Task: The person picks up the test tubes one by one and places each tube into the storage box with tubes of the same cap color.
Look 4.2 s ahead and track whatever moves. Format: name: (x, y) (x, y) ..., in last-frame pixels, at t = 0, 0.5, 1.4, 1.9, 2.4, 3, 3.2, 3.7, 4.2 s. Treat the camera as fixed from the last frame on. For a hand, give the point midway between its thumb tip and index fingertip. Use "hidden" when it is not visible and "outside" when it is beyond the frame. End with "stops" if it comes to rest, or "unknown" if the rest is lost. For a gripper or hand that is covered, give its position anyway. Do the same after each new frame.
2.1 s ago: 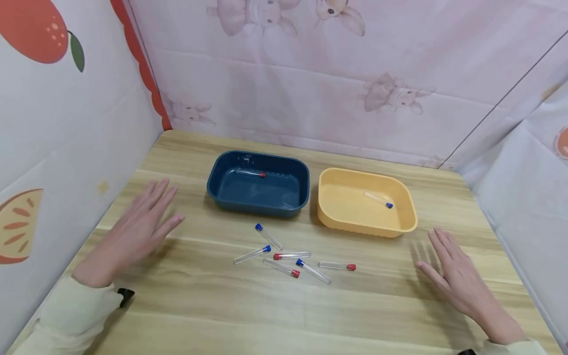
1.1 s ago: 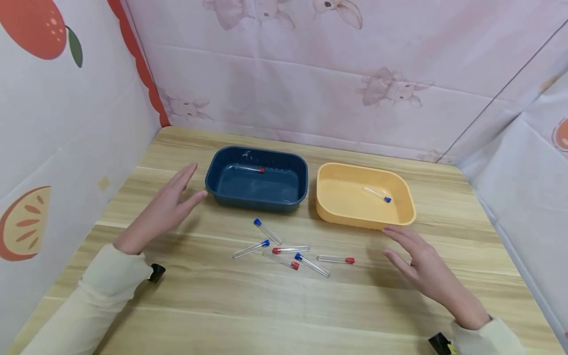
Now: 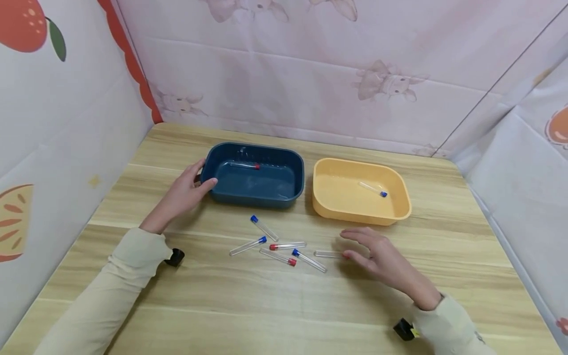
right hand: (339, 244) (332, 248) (329, 250) (327, 250) (325, 247) (327, 242) (329, 245) (325, 249) (325, 249)

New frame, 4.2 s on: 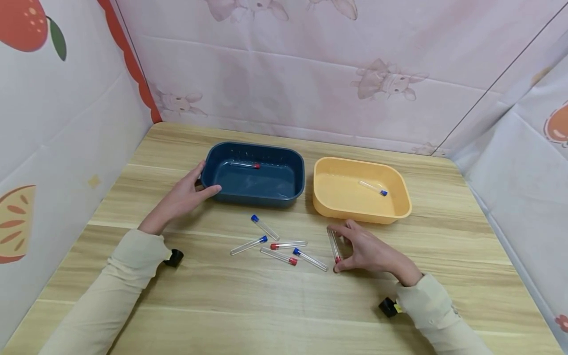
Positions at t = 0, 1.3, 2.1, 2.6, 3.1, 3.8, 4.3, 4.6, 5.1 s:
clear test tube with red cap: (335, 246) (336, 245) (328, 198) (312, 167) (291, 149) (257, 148) (242, 153) (235, 157) (232, 165)
right hand: (325, 248) (328, 247) (322, 202) (306, 172) (284, 152) (252, 149) (236, 151) (229, 158) (225, 165)

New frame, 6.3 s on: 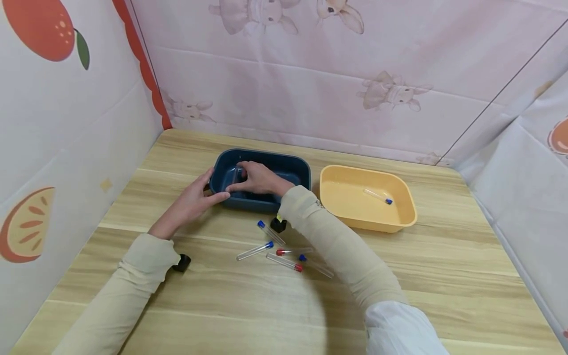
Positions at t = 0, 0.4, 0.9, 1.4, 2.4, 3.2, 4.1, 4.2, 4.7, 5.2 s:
right hand: (229, 176) (230, 177) (236, 174) (244, 170) (265, 165) (293, 193) (307, 225) (308, 226) (308, 235) (306, 241)

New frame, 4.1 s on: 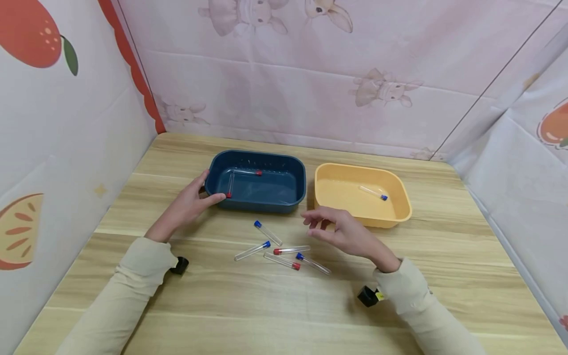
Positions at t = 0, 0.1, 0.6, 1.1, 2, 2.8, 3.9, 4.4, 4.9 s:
clear test tube with red cap: (292, 249) (292, 249) (292, 249) (292, 249) (292, 250) (300, 248) (309, 239) stops
right hand: (301, 226) (301, 227) (302, 236) (300, 242) (296, 246) (305, 248) (309, 246) (307, 243) (307, 242)

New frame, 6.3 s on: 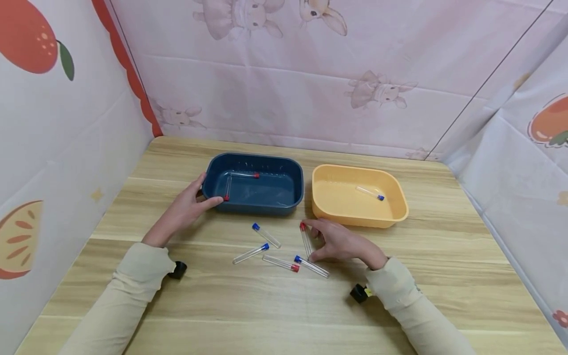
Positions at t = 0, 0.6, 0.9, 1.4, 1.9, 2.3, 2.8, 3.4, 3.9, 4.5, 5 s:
clear test tube with red cap: (306, 242) (306, 241) (307, 241) (308, 239) (308, 239) (308, 237) (313, 220) (313, 198) (307, 184) (292, 171) (275, 161)
right hand: (300, 240) (299, 240) (300, 240) (303, 242) (302, 240) (303, 238) (308, 221) (307, 201) (301, 187) (286, 173) (268, 164)

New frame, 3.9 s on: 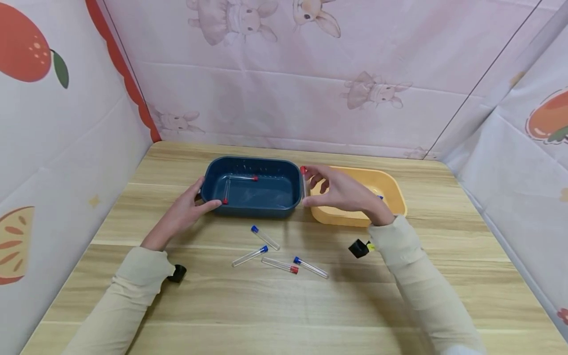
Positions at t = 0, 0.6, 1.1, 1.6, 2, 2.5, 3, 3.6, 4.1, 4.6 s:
clear test tube with red cap: (304, 184) (289, 171) (272, 162) (262, 161) (254, 164) (247, 172) (241, 180) (239, 186) (238, 186) (237, 192)
right hand: (298, 187) (283, 173) (266, 165) (256, 164) (248, 166) (241, 173) (236, 180) (235, 185) stops

